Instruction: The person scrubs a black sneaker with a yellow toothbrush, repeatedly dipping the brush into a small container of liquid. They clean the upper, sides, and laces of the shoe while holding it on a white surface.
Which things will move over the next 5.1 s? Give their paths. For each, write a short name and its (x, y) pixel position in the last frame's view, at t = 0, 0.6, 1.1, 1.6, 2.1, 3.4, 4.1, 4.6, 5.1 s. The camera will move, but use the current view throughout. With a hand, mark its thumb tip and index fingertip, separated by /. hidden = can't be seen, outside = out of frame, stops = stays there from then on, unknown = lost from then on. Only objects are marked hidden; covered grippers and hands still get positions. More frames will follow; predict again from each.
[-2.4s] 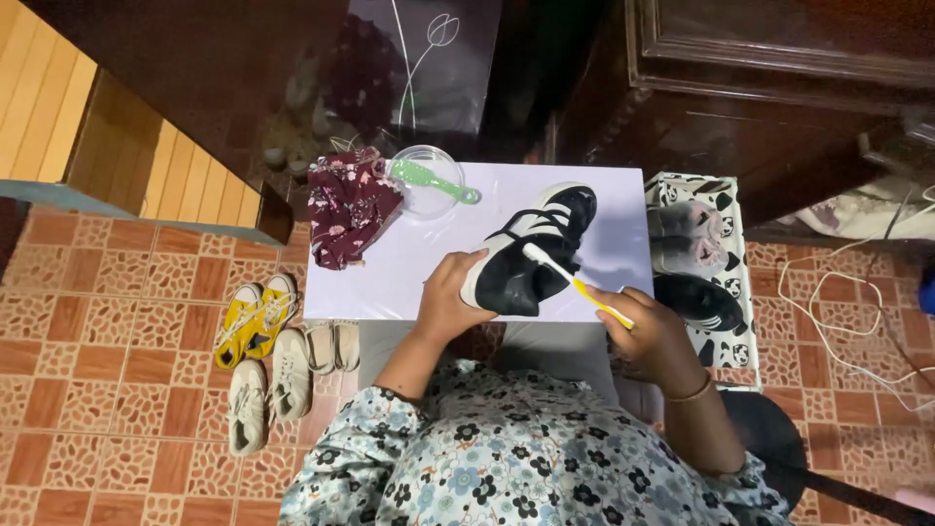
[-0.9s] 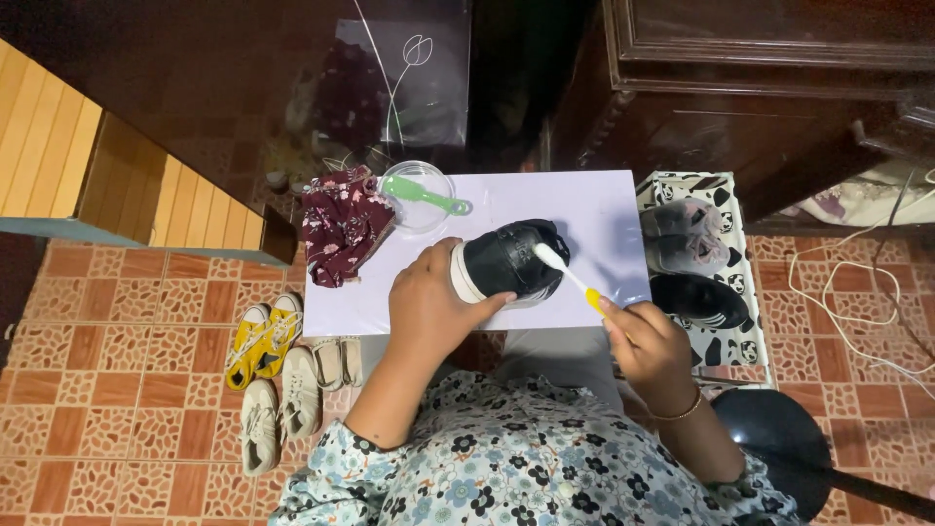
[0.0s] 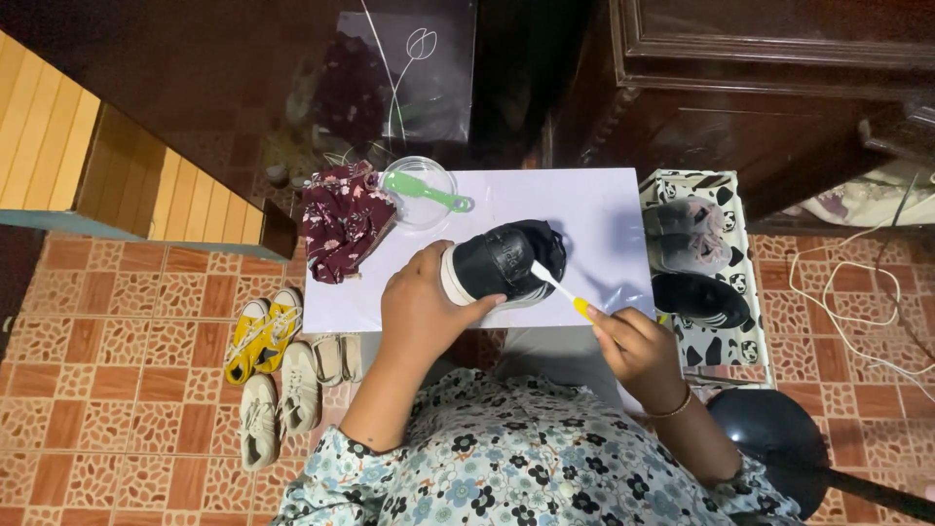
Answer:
black sneaker with white stripes: (504, 264) (502, 267) (502, 273) (511, 284) (507, 284) (490, 276) stops
yellow and white toothbrush: (576, 301) (570, 301) (557, 313) (574, 310) (580, 307) (588, 270) (588, 272) (578, 262) (572, 263)
left hand: (496, 303)/(443, 247) (493, 309)/(441, 250) (492, 315)/(445, 251) (493, 336)/(467, 259) (481, 336)/(461, 258) (444, 330)/(423, 270) (448, 326)/(423, 277) (449, 319)/(423, 269) (445, 312)/(428, 267)
right hand: (592, 327)/(583, 309) (592, 322)/(579, 312) (586, 335)/(572, 319) (633, 316)/(593, 312) (621, 328)/(600, 308) (598, 299)/(595, 273) (595, 300)/(593, 277) (596, 297)/(581, 276) (587, 313)/(577, 273)

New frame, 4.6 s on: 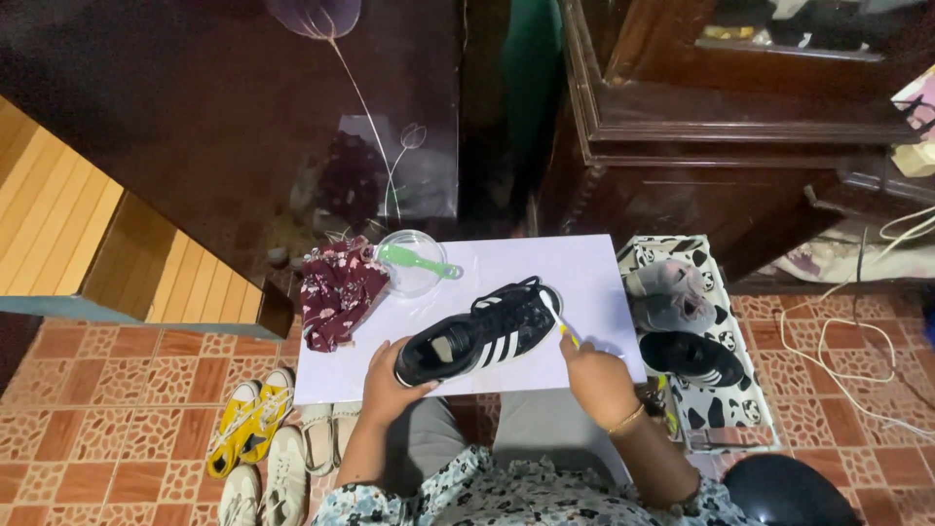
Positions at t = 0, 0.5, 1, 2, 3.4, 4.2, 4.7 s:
yellow and white toothbrush: (562, 326) (558, 328) (555, 331) (552, 328) (547, 339) (540, 336) (444, 291)
right hand: (583, 360)/(567, 340) (577, 378)/(563, 337) (575, 372)/(558, 340) (566, 367)/(557, 343) (554, 366)/(551, 345) (551, 362)/(545, 336) (462, 299)/(458, 296)

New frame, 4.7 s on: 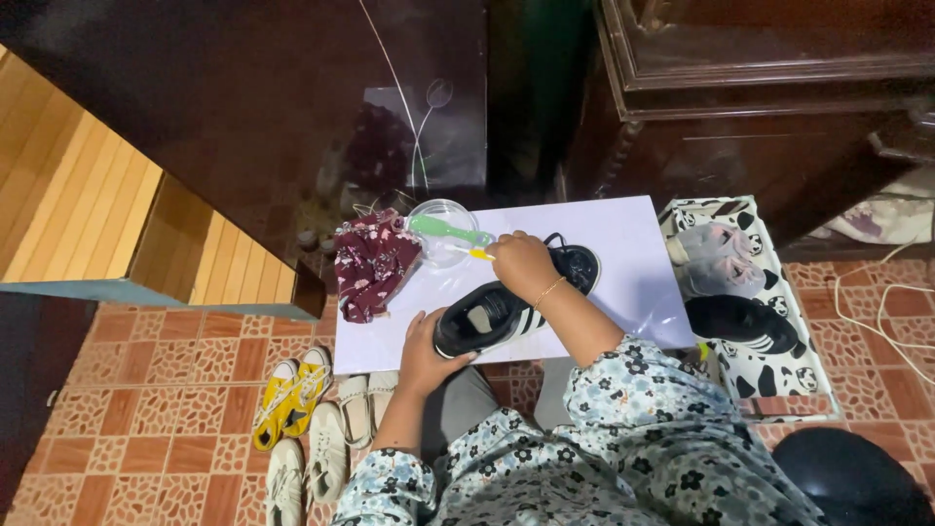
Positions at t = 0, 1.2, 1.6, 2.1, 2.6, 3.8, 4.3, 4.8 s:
yellow and white toothbrush: (478, 253) (558, 307) (545, 322) (558, 317) (569, 309) (529, 332) (531, 329) (534, 325)
left hand: (477, 360)/(449, 313) (478, 357)/(453, 312) (481, 360)/(452, 313) (482, 359)/(454, 313) (478, 355)/(451, 310) (445, 352)/(422, 304) stops
right hand: (496, 259)/(492, 258) (569, 346)/(568, 322) (560, 360)/(556, 335) (566, 351)/(564, 328) (576, 345)/(572, 321) (545, 368)/(538, 344) (543, 364)/(538, 340) (547, 362)/(541, 337)

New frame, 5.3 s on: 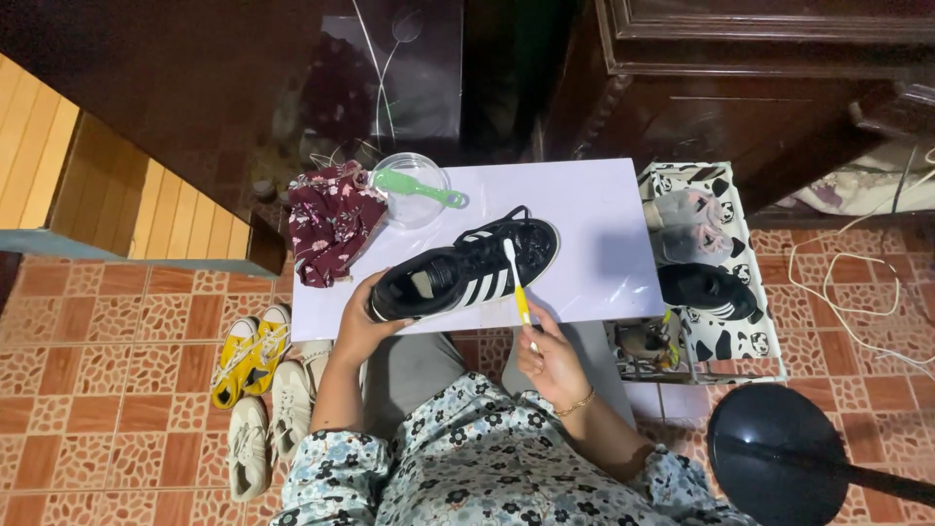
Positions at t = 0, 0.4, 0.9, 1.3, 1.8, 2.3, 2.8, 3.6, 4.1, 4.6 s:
yellow and white toothbrush: (519, 289) (513, 291) (533, 283) (534, 282) (535, 283) (557, 279) (561, 281) (549, 270) (543, 293) (557, 290)
right hand: (526, 327)/(524, 302) (526, 327)/(523, 302) (540, 318)/(536, 295) (542, 317)/(540, 293) (546, 321)/(543, 296) (563, 315)/(559, 290) (564, 316)/(562, 294) (557, 302)/(554, 282) (550, 330)/(547, 308) (562, 324)/(560, 304)

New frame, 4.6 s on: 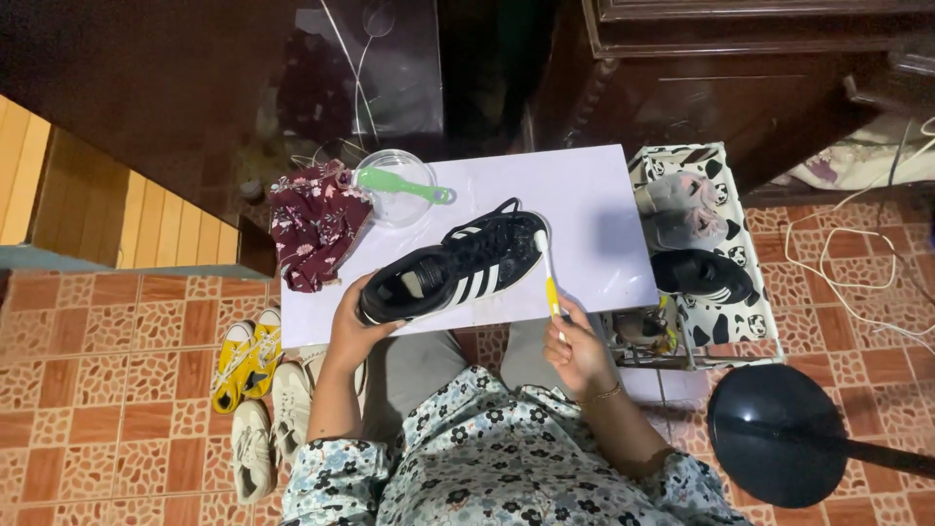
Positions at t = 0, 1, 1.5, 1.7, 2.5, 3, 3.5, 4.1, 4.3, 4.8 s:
black sneaker with white stripes: (454, 267) (456, 270) (455, 270) (457, 270) (455, 270) (457, 270) (480, 279) stops
yellow and white toothbrush: (549, 282) (525, 313) (511, 312) (506, 315) (488, 328) (484, 334) (581, 281) (553, 279) (497, 331) (508, 320)
left hand: (406, 325)/(378, 275) (405, 327)/(380, 276) (405, 329)/(377, 278) (407, 328)/(379, 278) (404, 328)/(376, 278) (406, 330)/(377, 279) (398, 320)/(413, 280) (405, 316)/(420, 300) stops
right hand: (556, 317)/(553, 296) (547, 341)/(540, 321) (531, 342)/(524, 321) (527, 344)/(519, 323) (516, 348)/(504, 327) (512, 350)/(495, 329) (593, 316)/(595, 284) (575, 318)/(563, 293) (530, 366)/(511, 342) (534, 357)/(525, 345)

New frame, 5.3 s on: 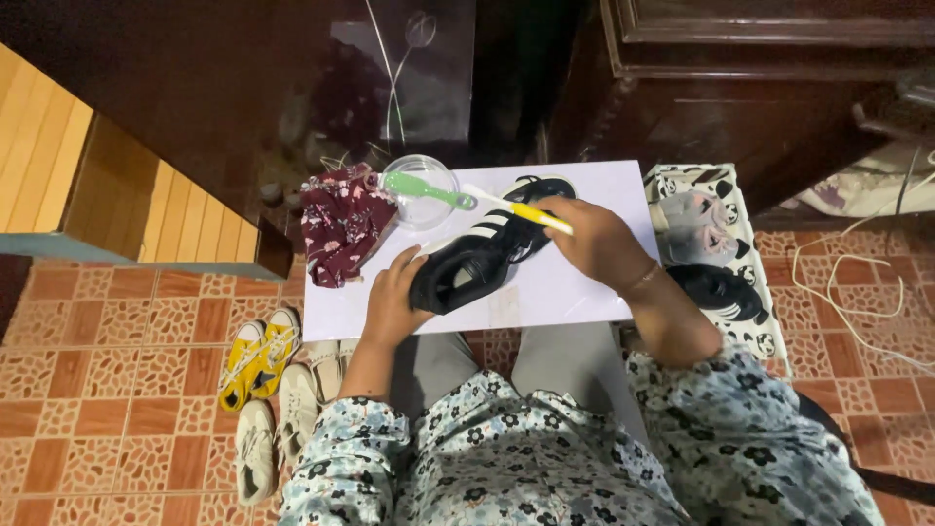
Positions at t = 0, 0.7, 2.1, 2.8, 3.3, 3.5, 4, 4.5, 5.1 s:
black sneaker with white stripes: (489, 248) (480, 256) (505, 262) (505, 263) (505, 259) (506, 264) stops
yellow and white toothbrush: (517, 209) (464, 208) (565, 249) (561, 277) (573, 255) (540, 271) (545, 270) (579, 267) (569, 264)
left hand: (438, 301)/(427, 255) (443, 308)/(429, 260) (438, 302)/(445, 279) (433, 303)/(444, 273) (434, 301)/(443, 273) (435, 303)/(445, 277) stops
right hand: (543, 228)/(530, 205) (483, 215)/(489, 212) (585, 287)/(578, 278) (581, 311)/(568, 297) (595, 289)/(583, 267) (563, 303)/(549, 284) (571, 314)/(554, 283) (596, 308)/(586, 280) (592, 295)/(584, 269)

